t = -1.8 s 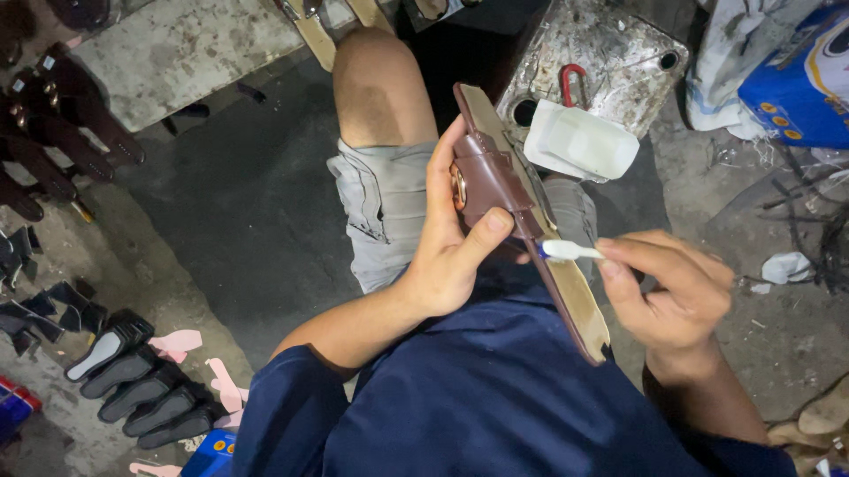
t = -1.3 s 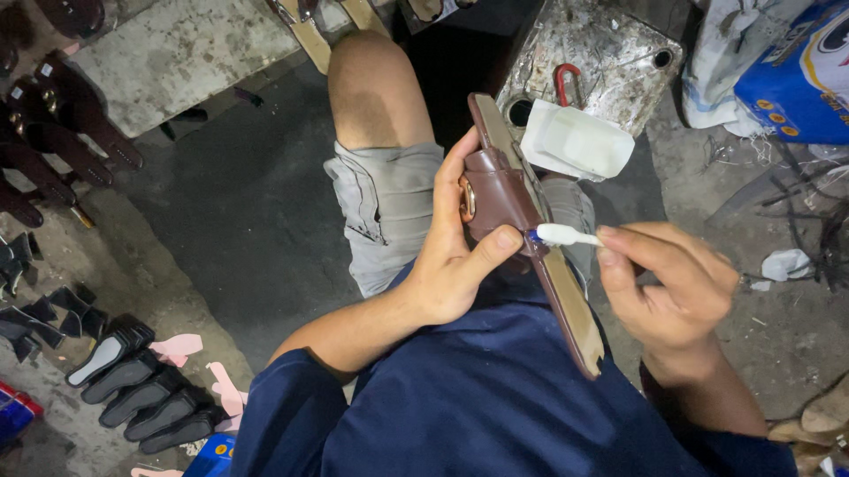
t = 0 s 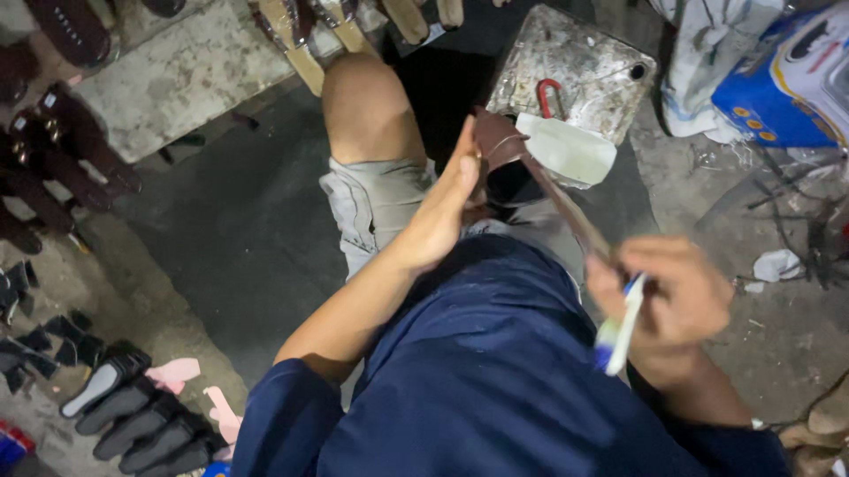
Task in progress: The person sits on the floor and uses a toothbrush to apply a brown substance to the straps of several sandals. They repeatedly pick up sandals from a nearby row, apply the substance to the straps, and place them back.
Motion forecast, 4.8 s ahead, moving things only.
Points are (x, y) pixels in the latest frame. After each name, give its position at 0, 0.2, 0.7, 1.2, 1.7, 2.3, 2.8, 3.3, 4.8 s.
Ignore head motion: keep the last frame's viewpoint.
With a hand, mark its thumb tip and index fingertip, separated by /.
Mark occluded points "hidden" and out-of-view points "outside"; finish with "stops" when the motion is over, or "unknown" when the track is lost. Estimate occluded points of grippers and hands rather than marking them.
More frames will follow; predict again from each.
white toothbrush with blue bristles: (627, 315) (666, 230) (589, 156) (619, 207) (537, 219) (541, 258) (545, 271) (556, 219) (556, 186)
brown sandal with tan underside: (537, 172) (565, 166) (463, 147) (448, 177) (500, 206) (491, 186) (488, 183) (516, 212) (496, 249)
left hand: (476, 154)/(473, 120) (533, 243)/(515, 150) (481, 187)/(433, 116) (470, 189)/(431, 161) (500, 217)/(489, 222) (482, 199)/(480, 190) (487, 194)/(477, 180) (507, 242)/(502, 197) (478, 298)/(490, 202)
right hand: (591, 260)/(631, 255) (622, 196)/(648, 201) (599, 167)/(596, 156) (627, 213)/(628, 204) (547, 231)/(546, 217) (553, 263)/(553, 251) (554, 269)/(559, 257) (569, 231)/(574, 217) (566, 201)/(576, 184)

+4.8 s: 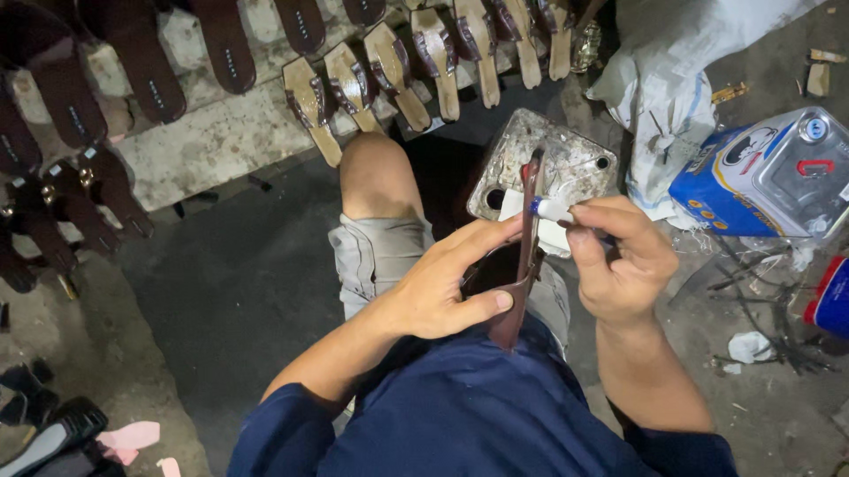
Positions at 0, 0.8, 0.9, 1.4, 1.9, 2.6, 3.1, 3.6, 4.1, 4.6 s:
white toothbrush with blue bristles: (568, 215) (555, 246) (557, 248) (623, 274) (565, 224) (540, 242) (517, 277) (589, 199) (537, 144) (441, 144)
brown sandal with tan underside: (523, 258) (497, 259) (501, 260) (494, 252) (475, 230) (509, 232) (498, 222) (478, 206) (458, 225) (380, 227)
left hand: (505, 302)/(520, 220) (479, 283)/(499, 198) (481, 286)/(506, 203) (471, 254)/(498, 206) (452, 211)/(474, 200) (492, 237)/(502, 210) (481, 221)/(493, 194) (460, 214)/(447, 182) (476, 323)/(463, 250) (381, 263)/(301, 200)
right hand: (575, 227)/(583, 213) (564, 247)/(570, 238) (566, 249)/(571, 239) (629, 255)/(621, 240) (566, 227)/(566, 221) (552, 255)/(555, 243) (529, 276)/(531, 269) (566, 264)/(548, 225) (540, 222)/(508, 175) (428, 210)/(418, 176)

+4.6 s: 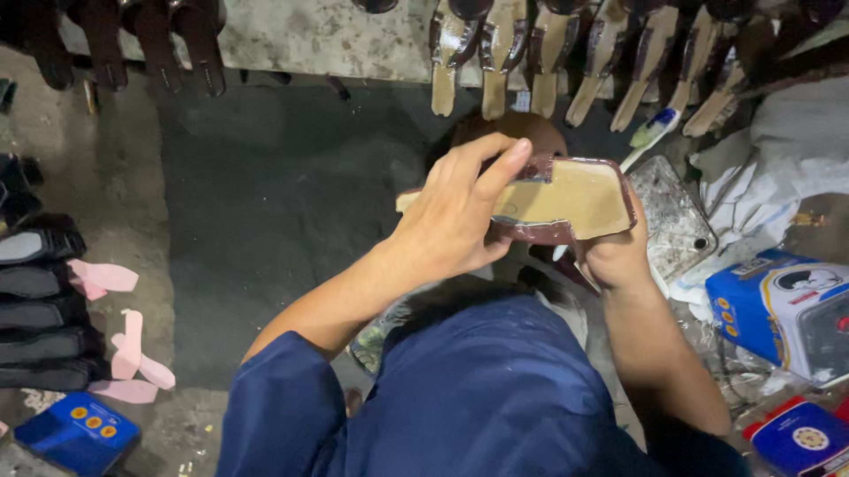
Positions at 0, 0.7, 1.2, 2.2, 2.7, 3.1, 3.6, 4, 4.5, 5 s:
white toothbrush with blue bristles: (634, 156) (562, 191) (577, 275) (609, 255) (603, 241) (707, 266) (681, 287) (669, 261) (706, 291) (648, 268)
brown sandal with tan underside: (531, 201) (474, 157) (488, 154) (496, 213) (494, 218) (405, 96) (410, 38) (408, 25) (432, 51) (432, 51)
brown sandal with tan underside: (199, 37) (199, 37) (199, 37) (199, 37) (199, 37) (199, 37) (199, 37) (199, 37) (199, 37) (298, 81)
left hand: (507, 235)/(526, 142) (451, 169)/(475, 153) (468, 178)/(456, 129) (508, 238)/(539, 255) (511, 224)/(543, 229) (412, 135)/(364, 75) (423, 44)/(367, 0) (429, 43)/outside (274, 65)/(238, 51) (299, 118)/(298, 111)
right hand: (576, 210)/(578, 170) (586, 211)/(585, 196) (592, 279)/(601, 267) (564, 257)/(573, 223) (576, 262)/(593, 226) (658, 265)/(663, 242) (646, 276)/(633, 276) (628, 258)/(622, 251) (682, 265)/(666, 287) (616, 255)/(615, 252)

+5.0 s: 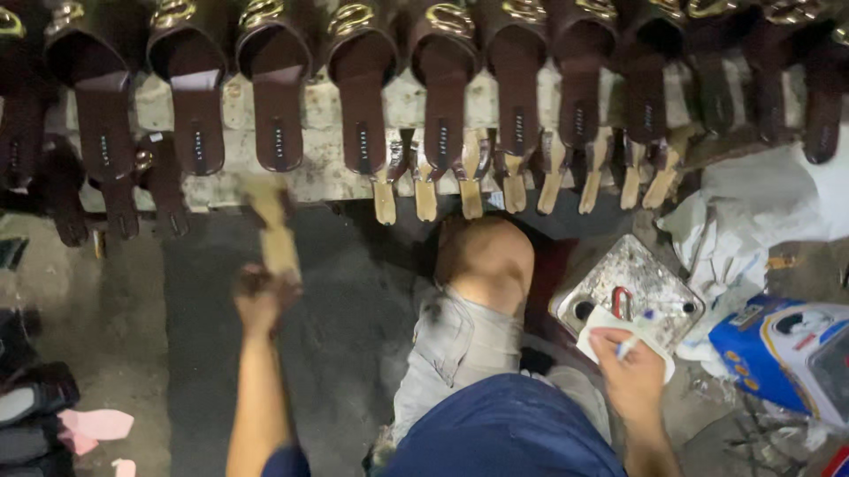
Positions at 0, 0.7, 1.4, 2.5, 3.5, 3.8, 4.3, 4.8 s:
white toothbrush with blue bristles: (627, 344) (694, 429) (723, 397) (725, 430) (726, 460) (731, 440) (751, 458) (768, 446)
brown sandal with tan underside: (272, 232) (629, 361) (635, 358) (704, 404) (716, 431) (724, 439) (723, 442) outside
left hand: (277, 267)/(275, 261) (619, 342)/(642, 307) (662, 407)/(647, 343) (695, 443)/(731, 433) (710, 471)/(739, 417) outside/(744, 420) outside/(729, 402) outside/(747, 415)
right hand: (595, 337)/(594, 333) (655, 440)/(641, 408) (726, 416)/(719, 400) (732, 445)/(744, 438) (736, 462)/(747, 457) (740, 452)/(753, 445) (760, 459)/(772, 453) (785, 451)/(796, 445)

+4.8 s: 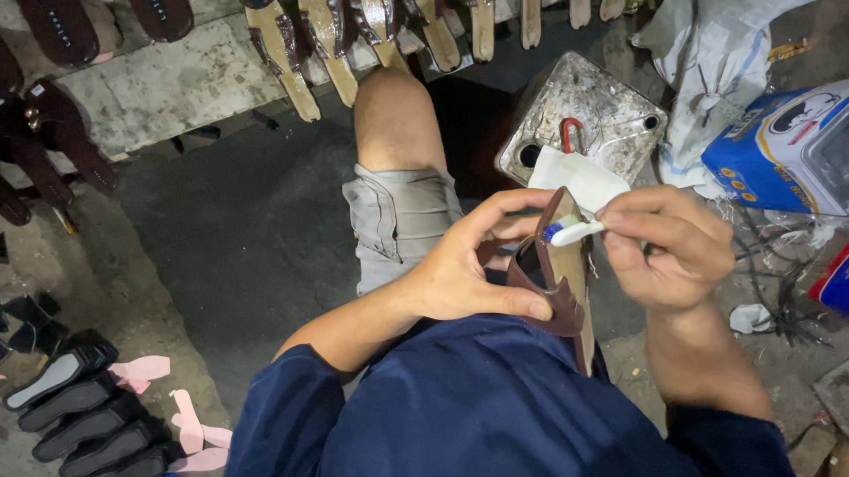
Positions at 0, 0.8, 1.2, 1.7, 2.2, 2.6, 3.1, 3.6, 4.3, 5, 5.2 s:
white toothbrush with blue bristles: (589, 228) (621, 287) (582, 189) (561, 214) (568, 171) (558, 229) (566, 238) (568, 250) (681, 278) (616, 186) (635, 196)
brown sandal with tan underside: (560, 272) (562, 277) (518, 232) (525, 239) (531, 246) (521, 231) (508, 211) (507, 205) (574, 195) (522, 176) (508, 187)
left hand: (538, 312)/(553, 197) (529, 300)/(542, 190) (490, 211)/(501, 137) (507, 239)/(510, 148) (513, 242)/(515, 150) (502, 219)/(491, 134) (497, 207)/(466, 127) (489, 192)/(458, 119) (538, 222)/(509, 136) (536, 219)/(507, 143) (528, 210)/(500, 157)
right hand: (609, 228)/(616, 216) (652, 264)/(644, 247) (604, 196)/(608, 186) (585, 206)/(583, 196) (591, 178)/(593, 169) (576, 223)/(580, 214) (587, 239)/(586, 230) (582, 246)/(591, 238) (658, 226)/(672, 220) (620, 198)/(618, 188) (631, 209)/(635, 203)

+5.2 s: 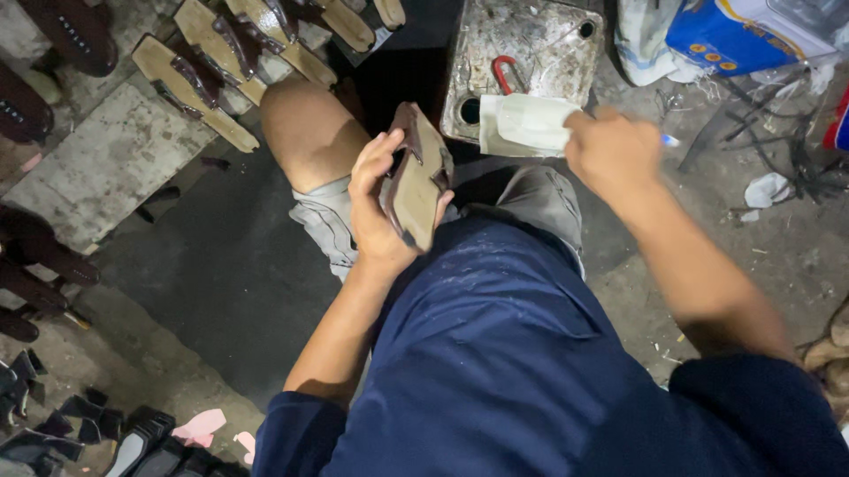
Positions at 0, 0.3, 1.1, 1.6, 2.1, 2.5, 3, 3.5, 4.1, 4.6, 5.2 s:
white toothbrush with blue bristles: (573, 127) (546, 186) (498, 236) (502, 247) (512, 198) (518, 189) (525, 137) (520, 134) (486, 185) (493, 194) (460, 235)
brown sandal with tan underside: (417, 179) (442, 190) (438, 172) (437, 169) (474, 189) (477, 191) (484, 184) (479, 206) (429, 224) (427, 225) (405, 170)
left hand: (451, 191)/(390, 155) (458, 200)/(423, 197) (455, 187)/(430, 180) (453, 190)/(427, 167) (481, 226)/(456, 171) (490, 244)/(457, 167) (487, 252)/(475, 182) (472, 267)/(472, 188) (397, 260)/(417, 174) (389, 249)/(416, 170) (358, 167)/(391, 122)
right hand: (573, 142)/(576, 134) (560, 198)/(556, 184) (509, 239)/(509, 225) (509, 246)/(511, 232) (525, 207)/(528, 190) (528, 193)/(533, 177) (543, 157)/(546, 137) (533, 152)/(539, 130) (498, 183)/(501, 171) (504, 190)/(505, 176) (489, 229)/(484, 224)

